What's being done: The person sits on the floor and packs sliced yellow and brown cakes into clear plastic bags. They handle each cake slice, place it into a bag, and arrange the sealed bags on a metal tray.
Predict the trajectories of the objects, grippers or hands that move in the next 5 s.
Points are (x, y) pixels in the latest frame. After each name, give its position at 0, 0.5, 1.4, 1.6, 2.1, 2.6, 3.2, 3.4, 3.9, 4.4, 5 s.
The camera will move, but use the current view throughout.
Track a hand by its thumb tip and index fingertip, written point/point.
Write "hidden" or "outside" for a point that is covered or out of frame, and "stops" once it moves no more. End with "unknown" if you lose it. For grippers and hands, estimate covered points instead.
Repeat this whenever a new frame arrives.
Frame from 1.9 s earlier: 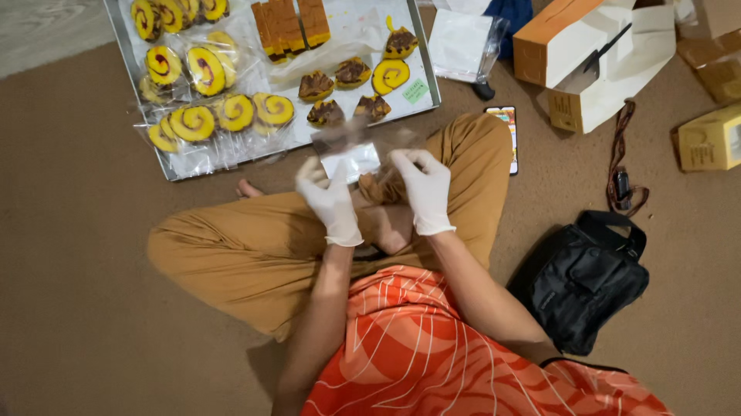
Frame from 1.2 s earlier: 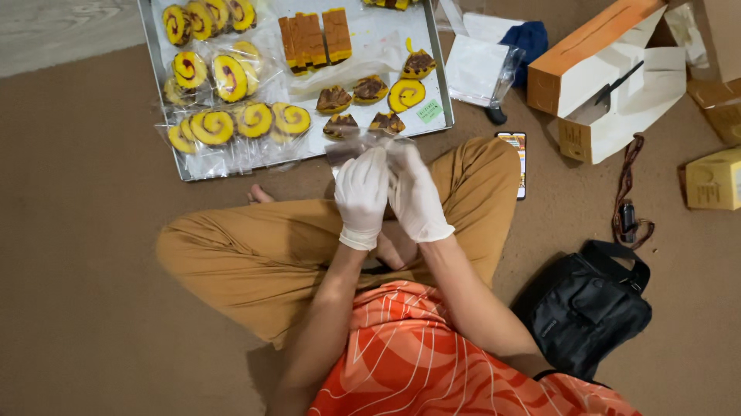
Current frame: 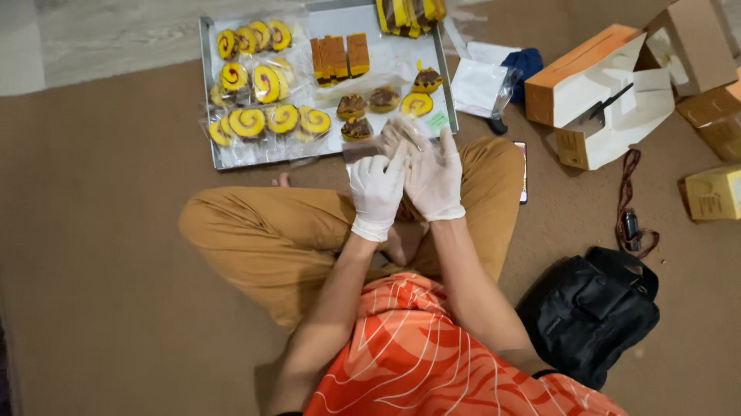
clear plastic bag: (396, 141) (405, 120) (272, 56) (274, 63) (279, 66) (346, 90) (366, 99) (367, 95) (389, 95) (381, 108) (369, 98)
yellow and brown layered cake slice: (364, 53) (364, 53) (364, 53) (365, 54) (389, 32) (381, 143) (399, 147) (406, 143) (412, 133) (397, 135) (383, 129)
left hand: (405, 165)/(404, 157) (360, 148)/(362, 135) (261, 39)/(273, 40) (265, 41)/(269, 43) (265, 45)/(271, 43) (340, 71)/(343, 71) (351, 82)/(367, 82) (352, 75)/(368, 77) (327, 116)/(385, 99) (388, 144)/(377, 133) (385, 130)/(373, 122)
right hand: (447, 126)/(403, 124) (454, 108)/(415, 96) (355, 20)/(366, 24) (350, 36)/(359, 45) (392, 18)/(392, 23) (390, 141)/(377, 134) (417, 156)/(405, 134) (424, 151)/(409, 129) (429, 146)/(427, 128) (415, 142)/(411, 123) (400, 146)/(393, 126)

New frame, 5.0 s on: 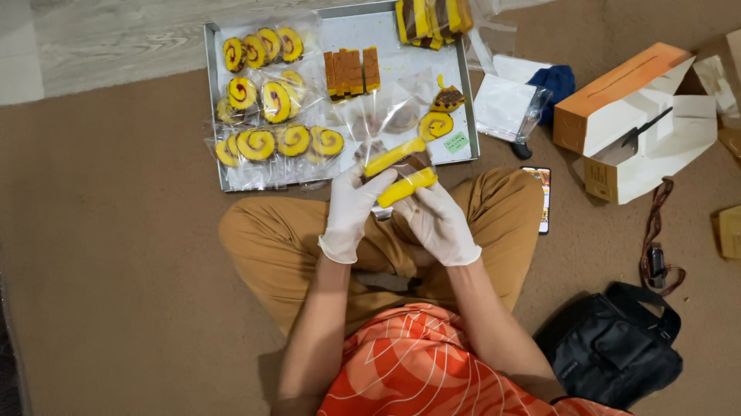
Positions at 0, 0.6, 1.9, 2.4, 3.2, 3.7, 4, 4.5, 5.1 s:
clear plastic bag: (386, 139) (394, 142) (391, 144) (389, 148) (388, 151) (396, 152) (391, 161) (383, 184) (371, 199)
yellow and brown layered cake slice: (399, 172) (411, 159) (396, 149) (389, 152) (388, 152) (398, 152) (389, 161) (384, 178) (369, 199)
left hand: (402, 174)/(389, 161) (383, 184)/(381, 182) (419, 185)/(411, 176) (418, 185)/(421, 185) (410, 175)/(415, 168) (398, 195)/(400, 191) (402, 205)/(400, 200) (372, 202)/(360, 185) (345, 191)/(360, 182)
right hand: (418, 195)/(411, 171) (432, 183)/(429, 163) (466, 161)/(422, 166) (457, 169)/(410, 162) (456, 157)/(404, 155) (467, 166)/(428, 168) (448, 166)/(416, 170) (419, 169)/(396, 169) (374, 191)/(380, 182)

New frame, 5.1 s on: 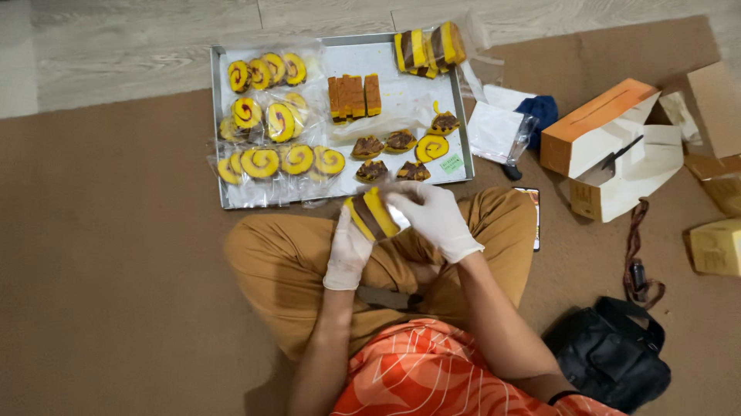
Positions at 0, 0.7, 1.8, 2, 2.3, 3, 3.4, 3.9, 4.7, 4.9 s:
clear plastic bag: (377, 214) (407, 125) (399, 51) stops
yellow and brown layered cake slice: (374, 214) (403, 126) (395, 57) stops
clear plastic bag: hidden hidden (391, 210) (391, 210) (389, 212) (376, 183) (366, 195) (356, 204) (401, 197) (402, 193)
left hand: (349, 206)/(363, 197) (356, 193)/(364, 185) (382, 195)/(358, 186) (384, 191)/(374, 191) (375, 191)/(370, 199) (356, 181)/(354, 163) (351, 173)/(350, 161) (333, 177)/(321, 156) (400, 203)/(400, 193) (369, 197)/(399, 189)
right hand: (383, 205)/(387, 197) (414, 109)/(418, 121) (459, 149)/(453, 143) (449, 154)/(441, 146) (445, 160)/(437, 153) (411, 190)/(413, 157) (366, 230)/(369, 197) (374, 214)/(379, 198) (434, 190)/(431, 188) (433, 185)/(431, 185)

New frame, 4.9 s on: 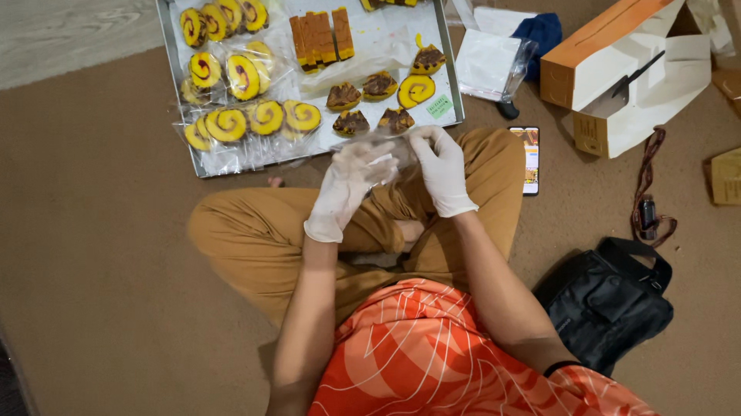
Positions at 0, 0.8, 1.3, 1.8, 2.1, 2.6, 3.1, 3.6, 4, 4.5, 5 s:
clear plastic bag: (376, 153) (385, 146) (394, 137) (372, 89) (354, 77) (357, 84) (359, 74) (352, 78) (344, 85) (358, 77) (348, 53)
left hand: (335, 162)/(370, 149) (387, 155)/(381, 149) (398, 130)/(392, 131) (365, 97)/(351, 91) (352, 77)/(345, 71) (355, 96)/(349, 97) (349, 87)/(333, 68) (357, 101)/(354, 84) (340, 108)/(343, 102) (362, 102)/(362, 103) (362, 80)/(353, 72)
right hand: (412, 140)/(409, 140) (423, 131)/(410, 142) (413, 139)/(429, 113) (394, 99)/(399, 91) (369, 91)/(376, 78) (380, 120)/(384, 117) (391, 96)/(391, 98) (367, 86)/(363, 89) (370, 56)/(341, 64) (402, 59)/(362, 53) (398, 34)/(353, 31)

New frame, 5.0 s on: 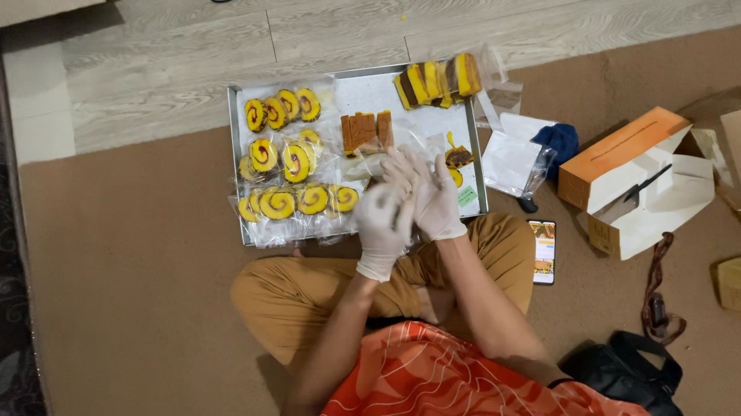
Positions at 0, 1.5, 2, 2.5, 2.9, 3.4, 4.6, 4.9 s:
clear plastic bag: (399, 173) (326, 178) (332, 168) (378, 148) (390, 170) (402, 193) (403, 185) (395, 180)
yellow and brown layered cake slice: (386, 129) (393, 132) (405, 130) (412, 220) (416, 226) (424, 229) (428, 213) (419, 205)
left hand: (411, 201)/(404, 194) (304, 161)/(331, 149) (355, 194)/(353, 164) (372, 121)/(388, 113) (372, 148)/(390, 141) (365, 174)/(413, 175) (409, 235)/(402, 220) (405, 229)/(394, 200)
right hand: (444, 164)/(405, 154) (387, 116)/(394, 119) (395, 127)/(405, 118) (425, 222)/(410, 206) (433, 235)/(416, 214) (440, 239)/(429, 217) (448, 221)/(440, 198) (436, 217)/(428, 195)

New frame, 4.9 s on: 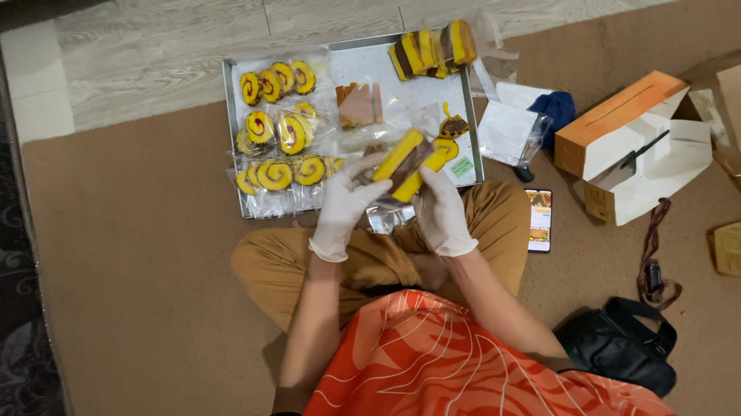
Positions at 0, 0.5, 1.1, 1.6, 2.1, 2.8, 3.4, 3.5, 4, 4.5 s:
clear plastic bag: (384, 141) (391, 136) (390, 135) (391, 130) (390, 134) (375, 143) (379, 134) (382, 125) stops
yellow and brown layered cake slice: (410, 165) (415, 160) (416, 157) (418, 150) (412, 154) (384, 164) (387, 150) (391, 139) (395, 140) (387, 137)
left hand: (396, 189)/(384, 161) (385, 185)/(374, 160) (388, 190)/(373, 171) (388, 182)/(379, 173) (403, 215)/(381, 147) (382, 168)/(362, 136) (404, 177)/(386, 140) (405, 180)/(390, 146) (403, 157)/(389, 141) (401, 147)/(378, 132)
right hand: (426, 176)/(418, 156) (430, 170)/(421, 149) (431, 165)/(421, 146) (428, 162)/(422, 140) (422, 165)/(417, 144) (405, 184)/(393, 168) (434, 170)/(428, 160) (445, 161)/(435, 153) (446, 170)/(421, 164) (442, 165)/(412, 153)

